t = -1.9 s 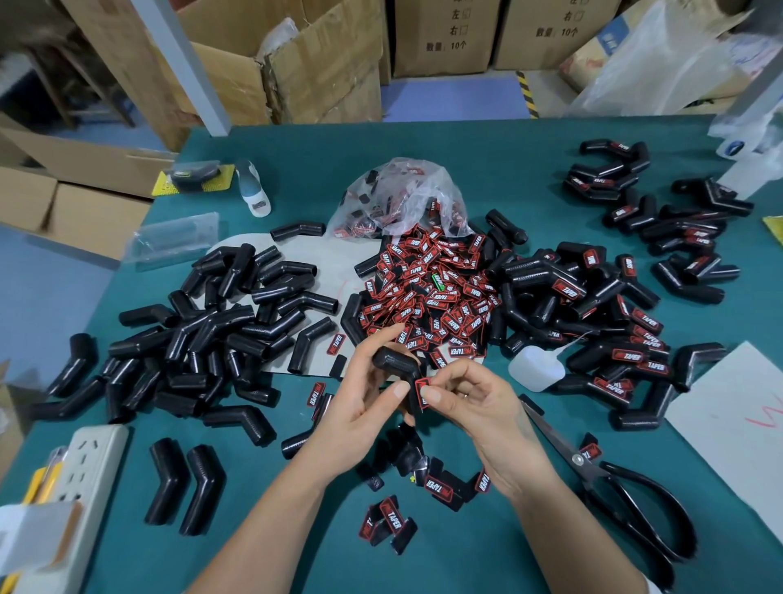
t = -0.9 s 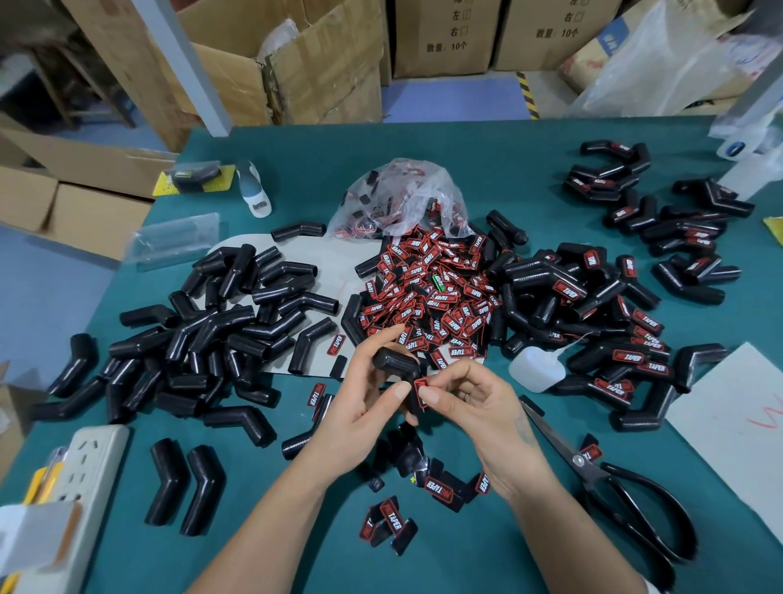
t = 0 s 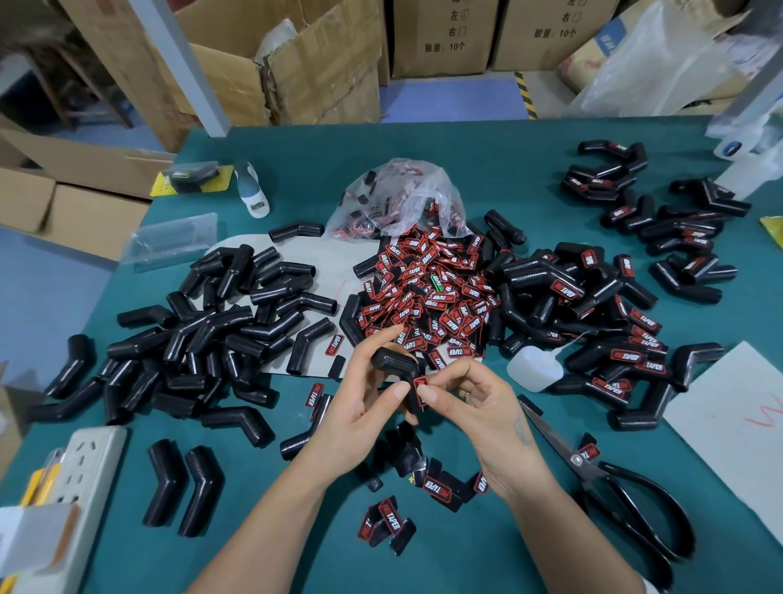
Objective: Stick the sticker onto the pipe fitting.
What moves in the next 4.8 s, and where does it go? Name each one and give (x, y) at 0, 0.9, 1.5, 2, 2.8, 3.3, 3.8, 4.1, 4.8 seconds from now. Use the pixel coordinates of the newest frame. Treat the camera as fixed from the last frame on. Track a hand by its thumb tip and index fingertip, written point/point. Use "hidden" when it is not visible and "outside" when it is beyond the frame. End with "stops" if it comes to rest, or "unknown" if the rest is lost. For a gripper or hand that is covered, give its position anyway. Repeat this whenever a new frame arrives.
red and black TAPER sticker: (420, 388) (420, 388) (419, 387) (417, 380) (413, 366) (417, 372) stops
left hand: (405, 375)/(395, 324) (406, 373)/(395, 323) (406, 378)/(400, 326) (405, 376)/(392, 324) (399, 362)/(392, 337) (402, 366)/(397, 348) (399, 365)/(398, 350) (400, 366)/(400, 351) (406, 374)/(403, 357)
right hand: (419, 391)/(431, 389) (419, 391)/(430, 391) (420, 391)/(429, 389) (424, 383)/(432, 376) (431, 377)/(421, 374) (421, 387)/(427, 386) (421, 388)/(428, 388) (421, 388)/(426, 386) (419, 386)/(423, 381)

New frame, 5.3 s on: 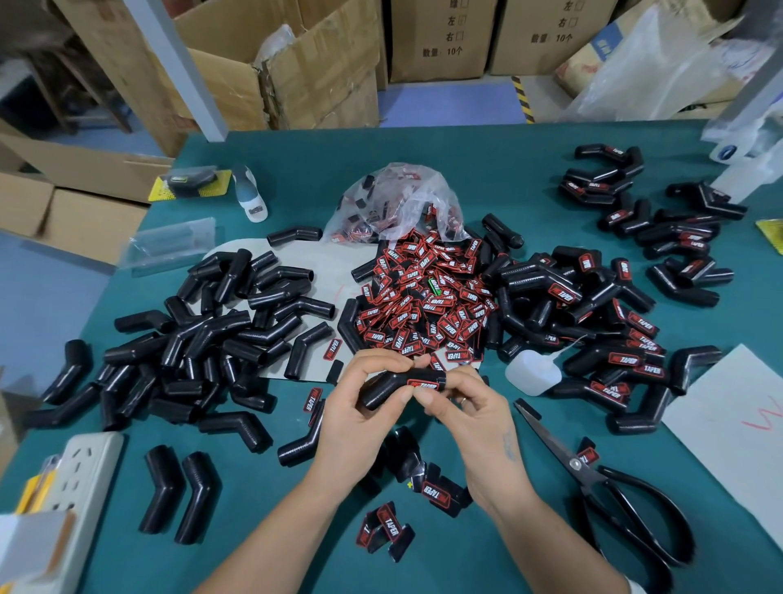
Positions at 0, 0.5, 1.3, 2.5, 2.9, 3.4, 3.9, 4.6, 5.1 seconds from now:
left hand: (408, 385)/(406, 369) (410, 385)/(416, 355) (410, 384)/(416, 359) (411, 384)/(408, 368) stops
right hand: (415, 392)/(415, 383) (419, 392)/(420, 386) (419, 390)/(416, 384) (421, 389)/(413, 388) (418, 389)/(417, 387) (426, 384)/(418, 391) stops

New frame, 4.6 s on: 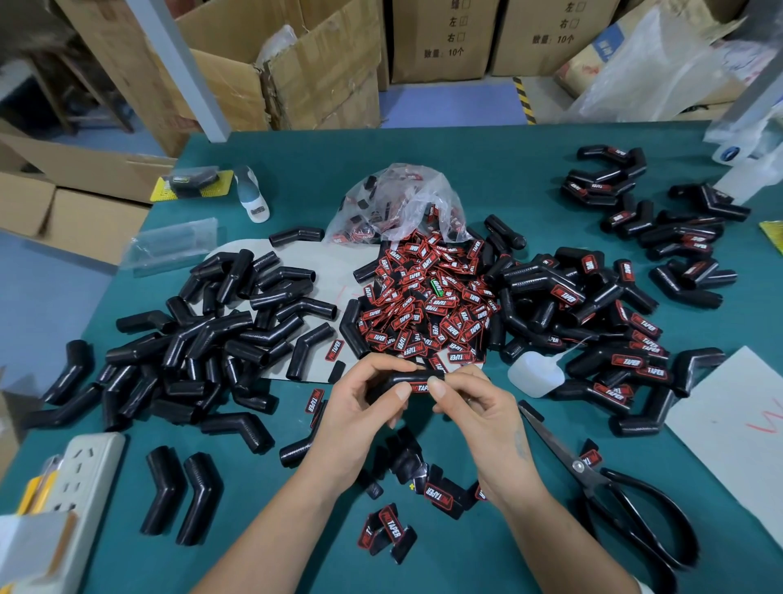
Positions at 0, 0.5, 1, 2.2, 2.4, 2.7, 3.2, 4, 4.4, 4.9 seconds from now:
right hand: (432, 382)/(420, 388) (432, 381)/(421, 388) (436, 376)/(419, 379) (432, 386)/(414, 378) (423, 389)/(412, 378) (432, 382)/(414, 376) (433, 379)/(425, 406) (434, 384)/(430, 369) stops

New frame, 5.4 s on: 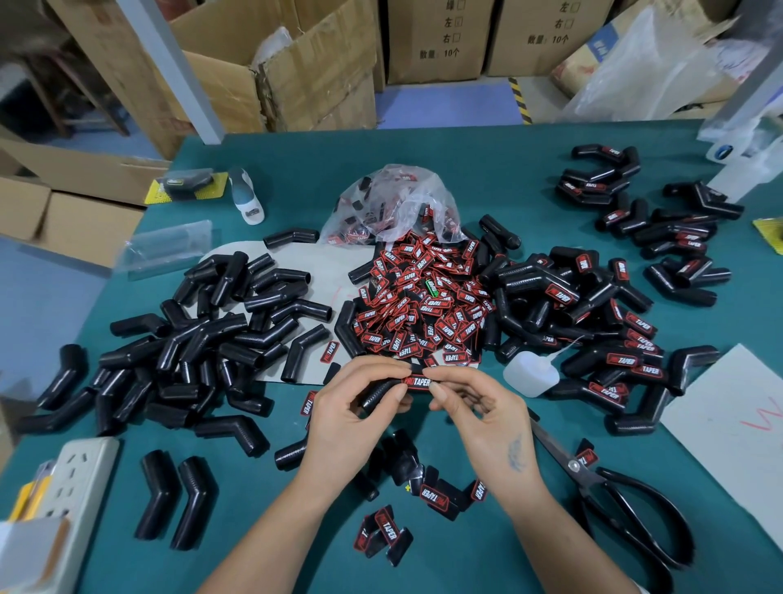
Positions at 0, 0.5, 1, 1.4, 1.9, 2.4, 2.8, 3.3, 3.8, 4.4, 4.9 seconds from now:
black angled pipe fitting: (385, 387) (384, 385) (389, 388) (386, 387) (386, 385) (402, 385) (401, 384) (389, 386) (381, 355) (528, 301) (522, 309)
red and black TAPER sticker: (417, 381) (416, 380) (422, 381) (418, 380) (416, 378) (429, 388) (427, 386) (421, 379) (411, 351) (556, 313) (534, 311)
left hand: (398, 382)/(407, 371) (394, 382)/(406, 369) (402, 386)/(409, 374) (398, 384)/(407, 371) (395, 381)/(405, 369) (410, 395)/(402, 354) (408, 394)/(401, 357) (397, 384)/(408, 372) (392, 351)/(401, 326) (525, 306)/(537, 274) (258, 318)/(254, 291)
right hand: (434, 386)/(428, 371) (435, 386)/(427, 370) (424, 390)/(428, 374) (432, 388)/(427, 370) (436, 385)/(427, 368) (420, 393)/(433, 349) (427, 386)/(439, 347) (435, 380)/(438, 346) (446, 375)/(453, 349) (440, 389)/(435, 383) (546, 409)/(583, 371)

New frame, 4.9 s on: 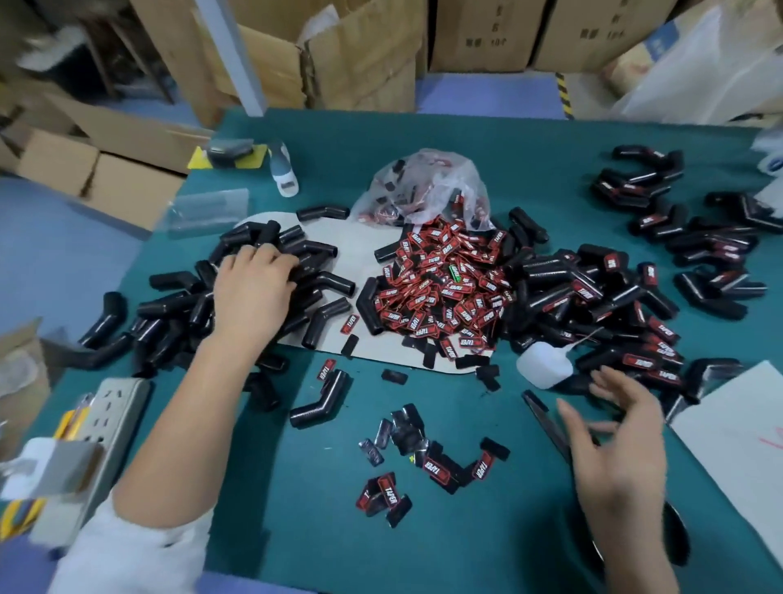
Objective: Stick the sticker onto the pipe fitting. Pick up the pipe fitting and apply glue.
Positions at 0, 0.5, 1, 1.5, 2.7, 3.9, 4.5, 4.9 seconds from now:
black angled pipe fitting: (294, 272) (410, 331) (430, 358) (396, 351) (395, 329) stops
translucent needle-tip glue bottle: (544, 364) (553, 362) (520, 354) (521, 357) (525, 370) (533, 370) stops
left hand: (286, 286)/(284, 260) (399, 341)/(401, 319) (425, 363)/(409, 332) (393, 338)/(403, 302) (392, 344)/(399, 307) (402, 345)/(403, 304) stops
right hand: (557, 401)/(599, 368) (546, 370)/(561, 357) (519, 343)/(510, 323) (511, 354)/(524, 338) (501, 378)/(519, 356) (505, 372)/(525, 357) (510, 378)/(527, 355) (509, 379)/(528, 354)

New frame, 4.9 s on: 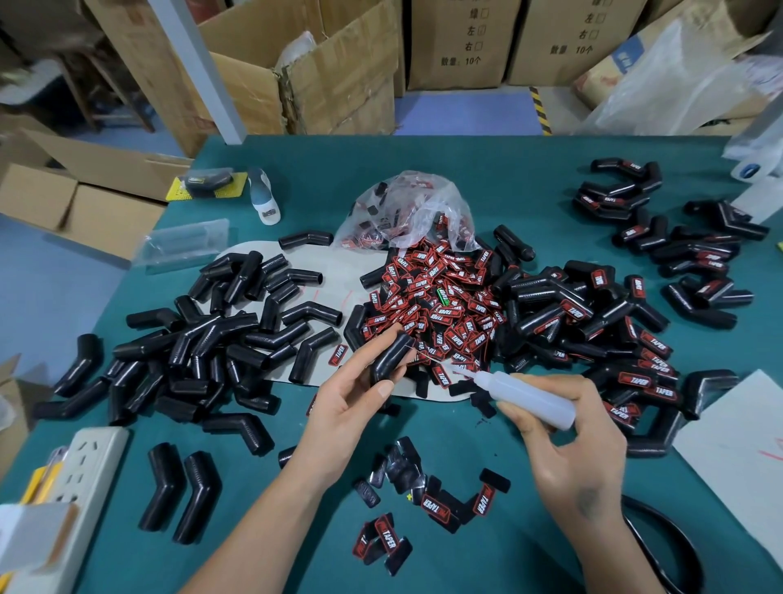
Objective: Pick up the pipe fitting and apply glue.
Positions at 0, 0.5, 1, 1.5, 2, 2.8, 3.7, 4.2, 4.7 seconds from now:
translucent needle-tip glue bottle: (530, 399) (528, 400) (529, 399) (528, 398) (528, 399) (524, 401) (522, 405) (516, 408) (514, 408)
right hand: (503, 408)/(520, 384) (505, 409)/(518, 386) (509, 408)/(521, 383) (507, 407)/(521, 383) (506, 408)/(521, 384) (498, 411)/(516, 386) (502, 414)/(513, 389) (497, 417)/(507, 392) (494, 417)/(504, 390)

